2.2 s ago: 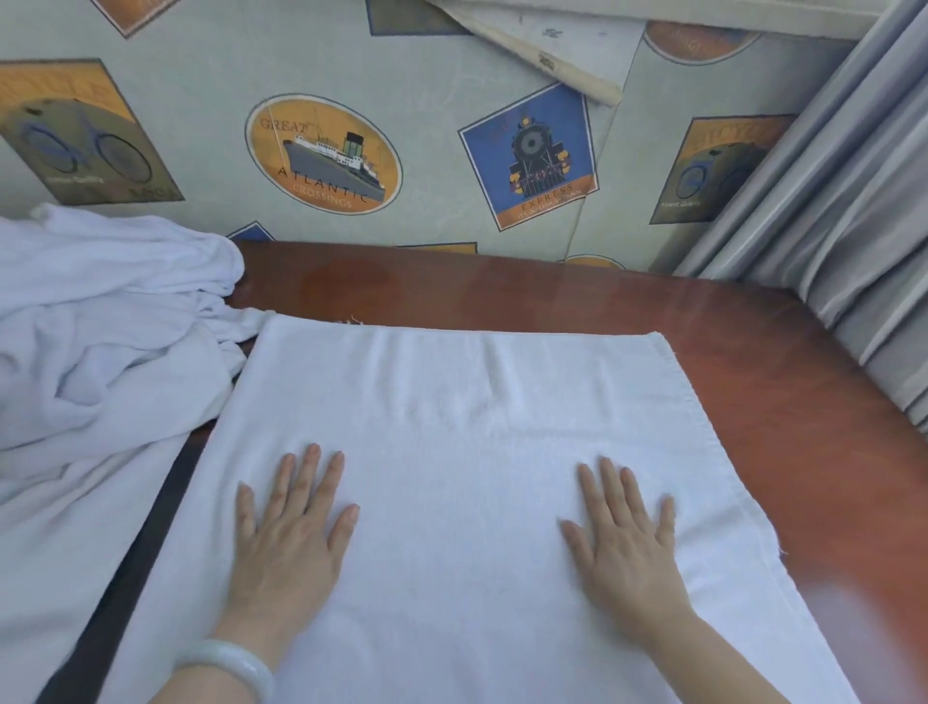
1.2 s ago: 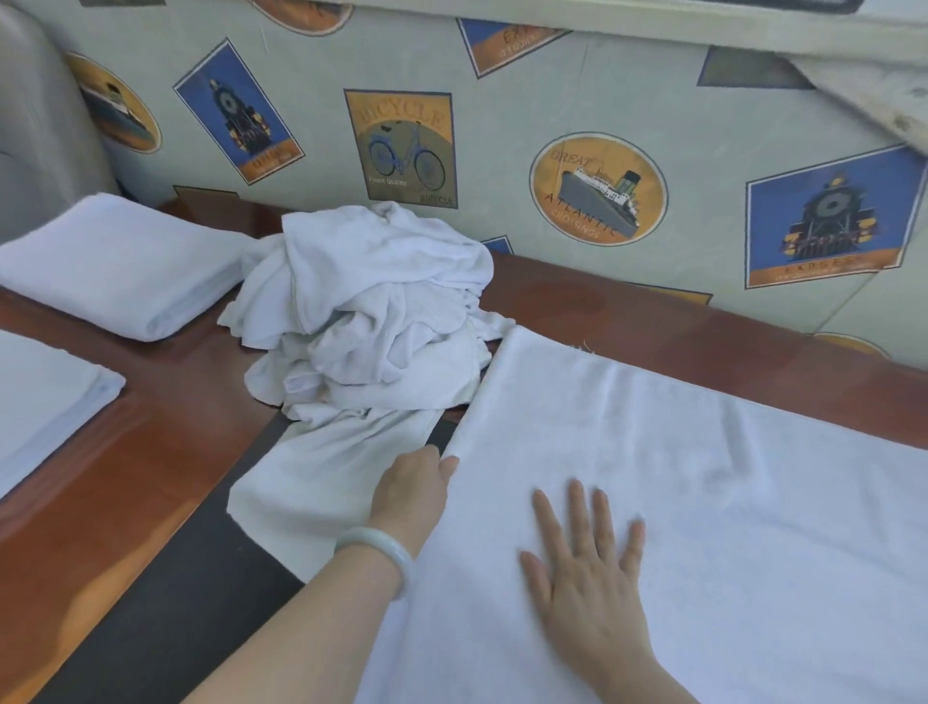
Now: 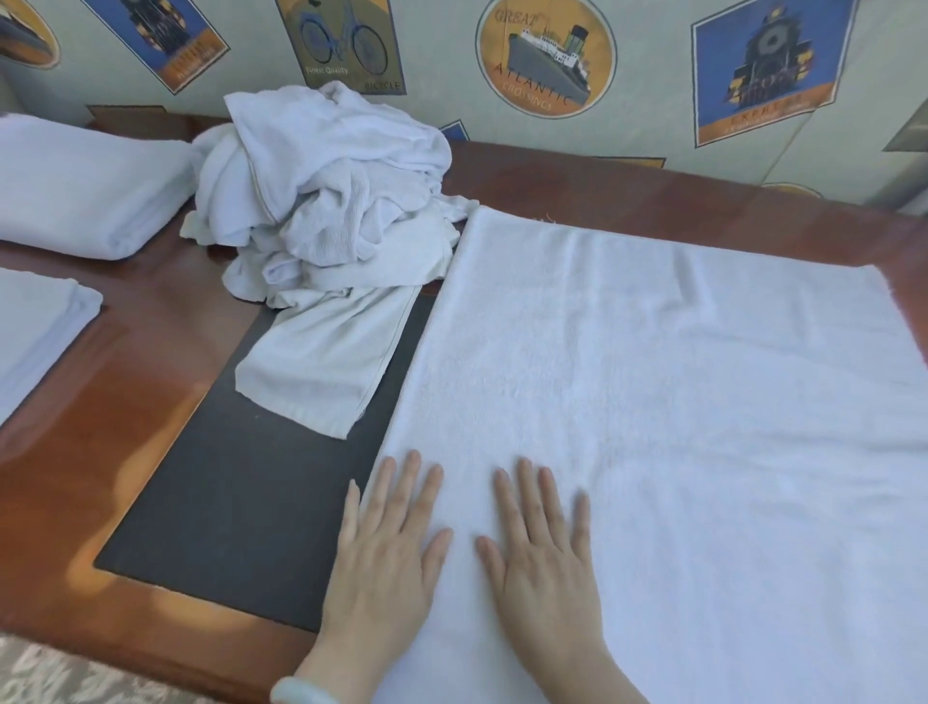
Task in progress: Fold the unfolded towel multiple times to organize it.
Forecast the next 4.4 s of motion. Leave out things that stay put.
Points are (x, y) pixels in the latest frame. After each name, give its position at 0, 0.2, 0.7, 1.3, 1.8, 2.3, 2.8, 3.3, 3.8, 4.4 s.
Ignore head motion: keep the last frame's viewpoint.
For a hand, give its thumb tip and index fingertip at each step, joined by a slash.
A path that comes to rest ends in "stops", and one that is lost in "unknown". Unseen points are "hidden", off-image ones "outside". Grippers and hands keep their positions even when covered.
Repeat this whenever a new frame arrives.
white towel: (682, 450) (682, 450) (682, 450) (659, 474) (645, 490) (625, 477) (625, 477) (693, 504) (723, 516) (720, 504)
left hand: (445, 530)/(431, 471) (444, 524)/(428, 463) (467, 606)/(445, 527) outside outside outside outside/(803, 668) outside outside outside
right hand: (485, 528)/(506, 472) (556, 585)/(573, 522) (539, 668)/(550, 585) outside/(447, 656) (337, 677)/(371, 591) outside/(745, 662) outside outside outside outside

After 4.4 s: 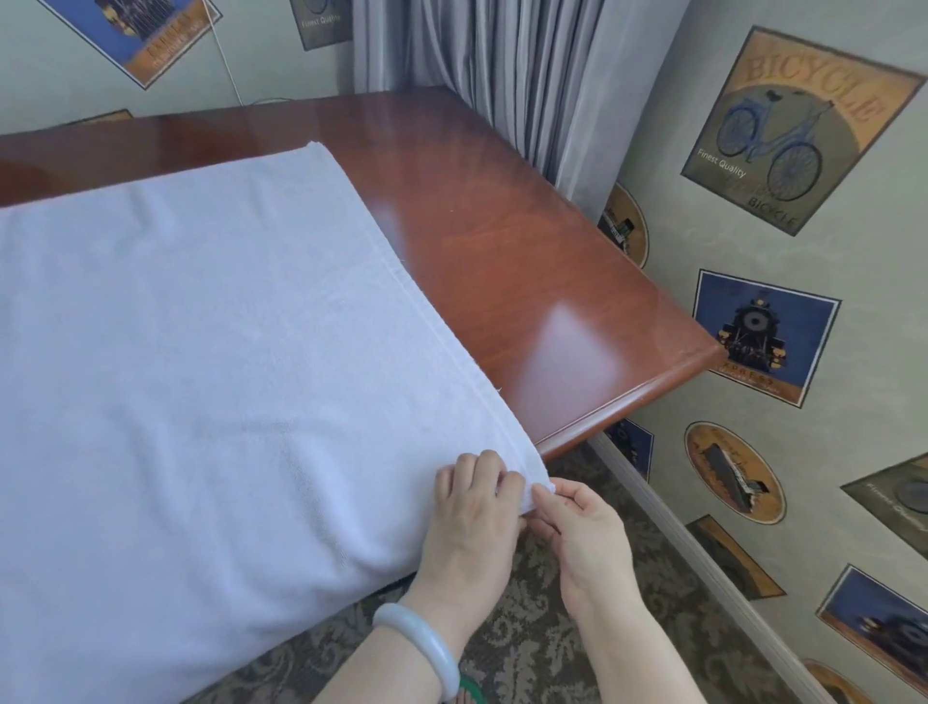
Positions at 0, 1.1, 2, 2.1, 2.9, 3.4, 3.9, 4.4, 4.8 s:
white towel: (210, 377) (208, 381) (148, 412) (148, 412) (167, 327) (163, 282) (190, 316) (214, 381) (228, 382)
left hand: (514, 525)/(514, 505) (530, 514)/(539, 522) (220, 665)/(236, 638) (155, 699)/(179, 673) outside outside (30, 254)/(42, 262) (56, 341)/(58, 336) (24, 396)/(25, 346)
right hand: (535, 492)/(536, 489) (549, 493)/(543, 486) (473, 526)/(480, 541) (467, 521)/(474, 529) (334, 186)/(327, 184) (292, 95)/(291, 84) (204, 224)/(214, 216) (223, 273)/(242, 265) (173, 288)/(164, 275)

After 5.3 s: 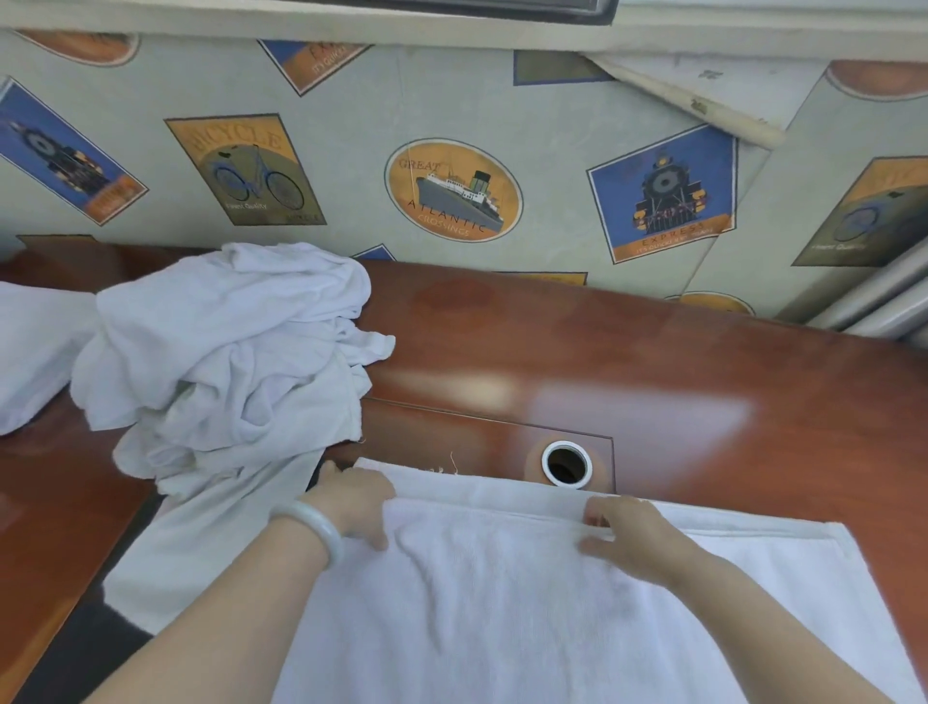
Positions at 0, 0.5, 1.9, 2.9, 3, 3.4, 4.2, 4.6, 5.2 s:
white towel: (587, 617) (594, 613) (560, 610) (561, 620) (560, 614) (558, 608) (581, 594) (579, 616) (573, 615)
left hand: (388, 538)/(381, 517) (374, 486)/(364, 491) (592, 542)/(583, 499) (750, 542)/(741, 519) (758, 552)/(745, 527) (743, 507)/(709, 510) (816, 604)/(812, 555) (885, 632)/(867, 563) (901, 646)/(876, 567)
right hand: (579, 543)/(602, 539) (612, 513)/(631, 524) (606, 497)/(634, 508) (801, 558)/(811, 539) (809, 557)/(817, 543) (811, 510)/(846, 541) (880, 620)/(902, 641) outside outside

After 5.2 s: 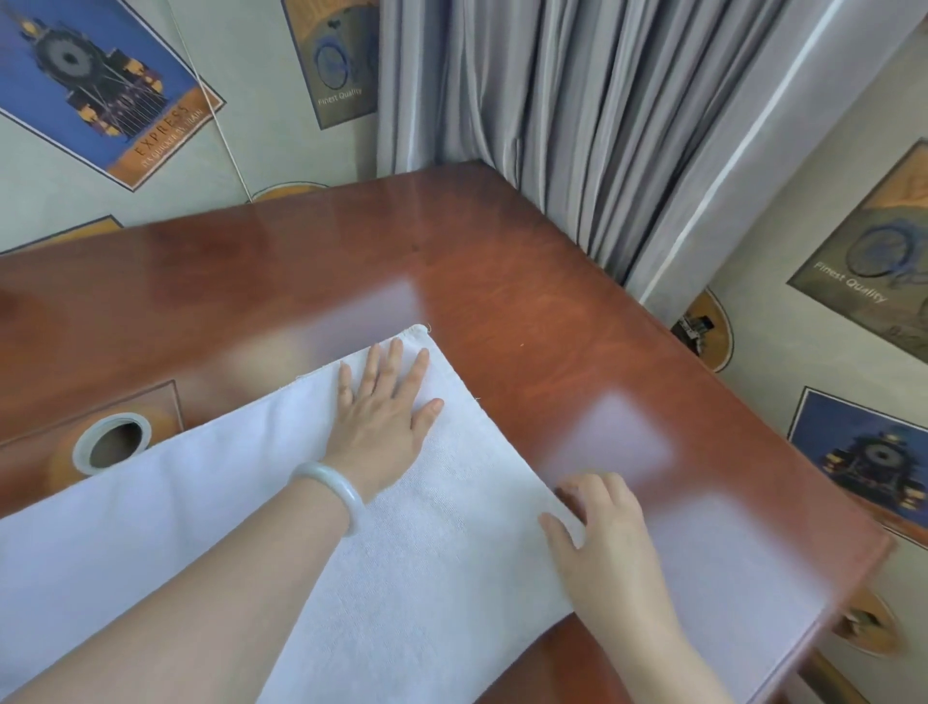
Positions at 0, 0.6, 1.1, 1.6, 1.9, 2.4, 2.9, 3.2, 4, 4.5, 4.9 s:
white towel: (239, 581) (239, 581) (239, 581) (239, 581) (239, 581) (239, 581) (239, 581) (221, 576) (150, 592) (119, 621) (116, 656)
left hand: (436, 399)/(423, 348) (393, 472)/(372, 429) (253, 505)/(234, 449) (198, 538)/(180, 485) outside outside outside outside outside outside outside
right hand: (545, 515)/(553, 487) (448, 518)/(458, 459) (290, 473)/(292, 428) (249, 485)/(254, 436) (253, 484)/(252, 430) outside outside outside outside outside outside

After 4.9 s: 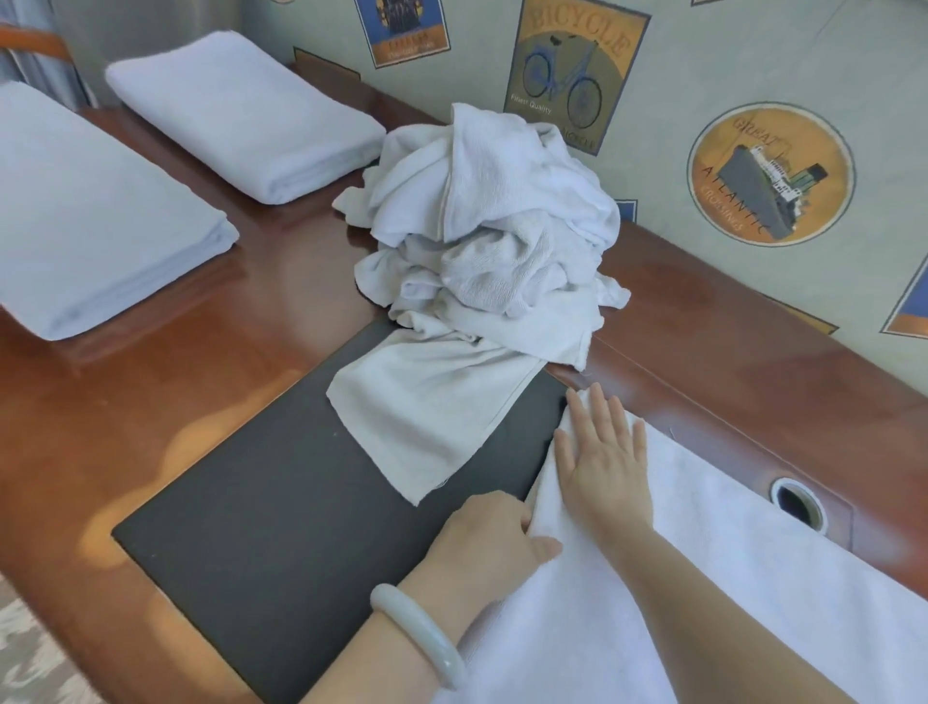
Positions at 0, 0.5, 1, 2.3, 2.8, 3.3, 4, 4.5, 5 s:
white towel: (696, 631) (718, 663) (729, 671) (756, 694) stops
left hand: (553, 535)/(513, 542) (532, 550)/(503, 578) (491, 660)/(427, 671) (577, 630)/(572, 549) outside outside outside outside/(662, 637) (621, 619)/(618, 553)
right hand: (566, 432)/(575, 389) (557, 478)/(571, 428) (557, 478)/(575, 428) (642, 666)/(672, 611) outside outside outside outside (715, 692)/(715, 607)

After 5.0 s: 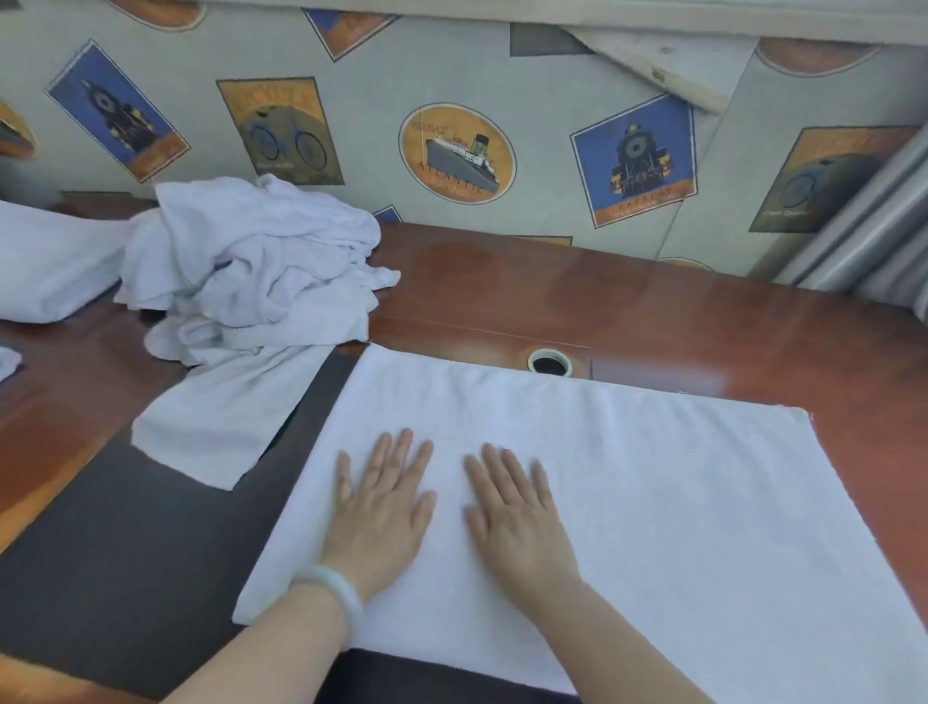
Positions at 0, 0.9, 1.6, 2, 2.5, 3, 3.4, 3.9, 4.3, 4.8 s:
white towel: (580, 530) (580, 530) (580, 530) (580, 530) (580, 530) (580, 530) (580, 530) (587, 501) (498, 497) (483, 513)
left hand: (422, 496)/(417, 455) (404, 407)/(393, 373) (609, 461)/(604, 426) (605, 459)/(600, 422) (792, 515)/(787, 476) (830, 461)/(816, 420) (898, 502)/(806, 454) (830, 467)/(799, 439) (599, 409)/(603, 394) (531, 437)/(530, 371)
right hand: (471, 501)/(475, 451) (585, 415)/(597, 384) (740, 445)/(726, 408) (786, 455)/(793, 423) (894, 580)/(885, 552) (868, 615)/(863, 572) (920, 638)/outside (924, 636)/outside (623, 579)/(625, 542) (568, 545)/(553, 540)

